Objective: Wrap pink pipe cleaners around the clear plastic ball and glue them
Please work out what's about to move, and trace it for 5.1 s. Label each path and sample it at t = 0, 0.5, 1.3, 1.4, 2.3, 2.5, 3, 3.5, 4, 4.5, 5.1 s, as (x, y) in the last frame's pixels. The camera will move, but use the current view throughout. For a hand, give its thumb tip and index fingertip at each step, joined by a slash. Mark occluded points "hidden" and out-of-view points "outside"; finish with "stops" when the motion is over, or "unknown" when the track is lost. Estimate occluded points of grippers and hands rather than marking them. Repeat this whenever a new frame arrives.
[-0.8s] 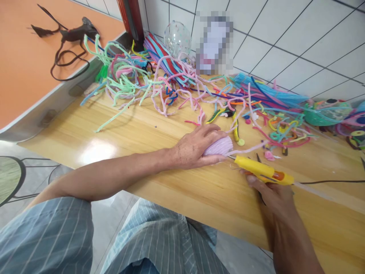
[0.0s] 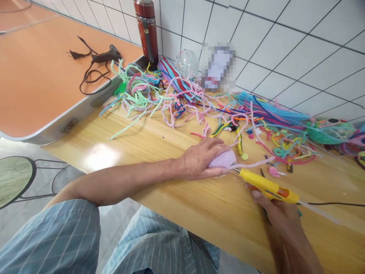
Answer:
yellow hot glue gun: (269, 188) (271, 187) (361, 202) (348, 199) stops
pink pipe cleaner: (254, 164) (255, 164) (253, 162) (254, 162) (238, 139) stops
left hand: (227, 175)/(231, 150) (227, 175)/(230, 150) (223, 169)/(229, 149) (223, 170)/(229, 149) (224, 171)/(229, 149) (224, 170)/(229, 149) (224, 169)/(229, 150) (224, 166)/(227, 150) stops
right hand: (249, 192)/(248, 186) (253, 189)/(251, 187) (330, 198)/(345, 219) (334, 205)/(348, 223) (240, 168)/(234, 164) (241, 168)/(233, 163) (239, 170)/(232, 164) (237, 171)/(230, 162) (237, 173)/(230, 162) (236, 173)/(228, 162) (235, 172)/(230, 166)

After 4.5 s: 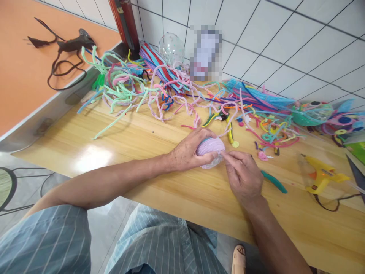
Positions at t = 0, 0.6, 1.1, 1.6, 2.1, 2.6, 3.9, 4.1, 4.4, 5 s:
right hand: (227, 161)/(219, 151) (227, 160)/(221, 154) (225, 159)/(221, 155) (227, 158)/(224, 156) (227, 158)/(224, 158) (226, 158)/(222, 158) (227, 159)/(225, 157) (227, 160)/(224, 159) (227, 161)/(222, 159) (227, 161)/(221, 156)

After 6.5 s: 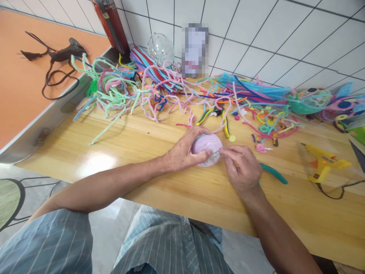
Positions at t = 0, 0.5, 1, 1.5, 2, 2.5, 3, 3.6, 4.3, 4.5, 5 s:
left hand: (210, 153)/(211, 135) (209, 152)/(210, 135) (210, 151)/(210, 136) (210, 153)/(212, 136) (210, 155)/(213, 137) (211, 158)/(217, 138) (213, 155)/(212, 139) (213, 160)/(214, 139) (215, 159)/(214, 141) (213, 156)/(211, 139) (213, 154)/(209, 138)
right hand: (226, 154)/(218, 151) (225, 154)/(216, 149) (224, 155)/(215, 149) (224, 151)/(221, 151) (224, 153)/(221, 152) (224, 152)/(225, 151) (221, 154)/(221, 152) (224, 154)/(224, 154) (221, 155)/(223, 157) (220, 155)/(219, 155) (221, 157)/(219, 152)

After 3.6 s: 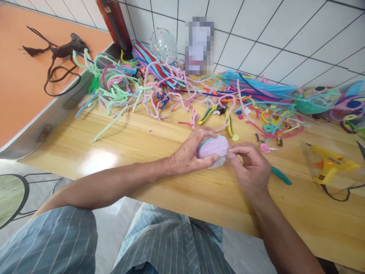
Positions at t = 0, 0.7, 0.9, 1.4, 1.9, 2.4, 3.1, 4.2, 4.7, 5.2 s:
clear plastic ball wrapped in pink pipe cleaners: (213, 151) (212, 151) (211, 151) (210, 150) (211, 150) (210, 150) (210, 150) (209, 147) stops
yellow hot glue gun: (332, 162) (332, 162) (332, 162) (332, 162) (332, 162) (332, 162) (332, 162) (332, 162) (325, 152) (317, 140)
left hand: (217, 159)/(218, 138) (218, 158)/(218, 140) (217, 155)/(215, 138) (216, 154)/(213, 137) (217, 154)/(213, 137) (216, 152)/(212, 137) (215, 156)/(218, 139) (210, 148)/(209, 130) stops
right hand: (228, 154)/(228, 154) (225, 154)/(226, 157) (223, 155)/(222, 154) (224, 156)/(222, 152) (223, 157)/(221, 154) (222, 158)/(219, 153) (221, 170)/(219, 154) (289, 160)/(287, 165) unknown

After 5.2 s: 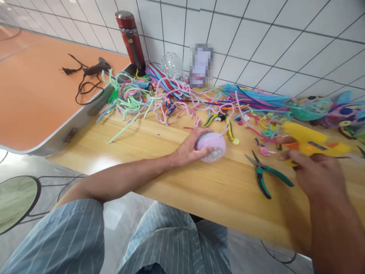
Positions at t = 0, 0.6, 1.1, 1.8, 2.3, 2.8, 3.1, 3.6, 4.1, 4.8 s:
clear plastic ball wrapped in pink pipe cleaners: (211, 147) (211, 144) (231, 140) (235, 140) stops
yellow hot glue gun: (311, 142) (266, 151) (272, 151) (269, 163) (269, 163) (271, 165) stops
pink pipe cleaner: (228, 125) (227, 121) (231, 118) (236, 113) stops
left hand: (214, 150)/(213, 133) (213, 145)/(210, 130) (233, 140)/(230, 125) (236, 143)/(235, 128) (237, 144)/(236, 128) stops
right hand: (285, 149)/(287, 152) (255, 155)/(249, 155) (266, 154)/(254, 153) (258, 164)/(254, 159) (257, 164)/(252, 162) (257, 166)/(254, 162) (258, 165)/(256, 164) (260, 165)/(258, 164) (260, 166)/(260, 166) (261, 164)/(262, 165)

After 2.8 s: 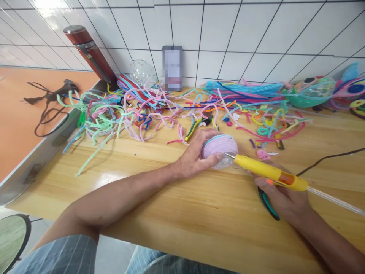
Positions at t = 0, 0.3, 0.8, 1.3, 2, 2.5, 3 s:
right hand: (254, 177)/(250, 173) (255, 177)/(252, 175) (257, 177)/(254, 175) (256, 178)/(257, 179) (257, 177)/(259, 178) (258, 178)/(262, 181) (257, 177)/(262, 181)

